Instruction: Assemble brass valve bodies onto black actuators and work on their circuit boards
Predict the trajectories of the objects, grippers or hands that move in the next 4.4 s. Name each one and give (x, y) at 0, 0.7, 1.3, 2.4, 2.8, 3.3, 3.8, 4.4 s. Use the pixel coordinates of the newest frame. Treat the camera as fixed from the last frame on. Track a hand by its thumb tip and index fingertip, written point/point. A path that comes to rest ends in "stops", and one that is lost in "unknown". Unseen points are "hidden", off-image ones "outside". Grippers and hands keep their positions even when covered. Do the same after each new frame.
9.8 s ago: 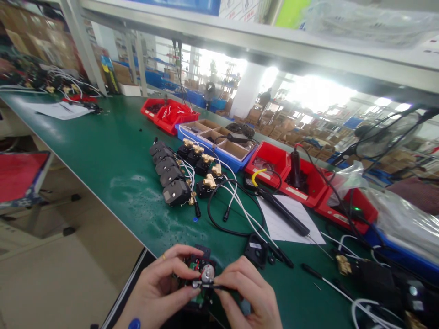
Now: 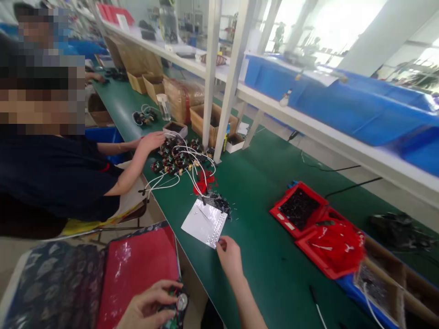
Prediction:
black actuator with green circuit board: (174, 308) (203, 244) (203, 243) (203, 250) stops
dark metal tweezers: hidden (233, 224) (238, 242) (228, 246) stops
left hand: (175, 300)/(176, 296) (203, 247)/(201, 245) (208, 247)/(207, 234) (207, 258)/(207, 244) stops
right hand: (215, 240)/(218, 240) (228, 224)/(229, 229) (232, 238)/(230, 239) (221, 240)/(220, 240) stops

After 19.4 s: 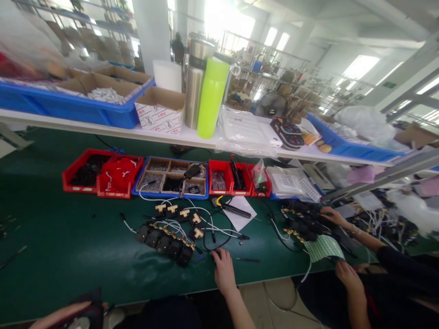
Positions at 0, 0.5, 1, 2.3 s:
black actuator cover with white label: (219, 254) (219, 256) outside hidden
right hand: (213, 258)/(216, 251) (208, 252)/(216, 249) outside unknown

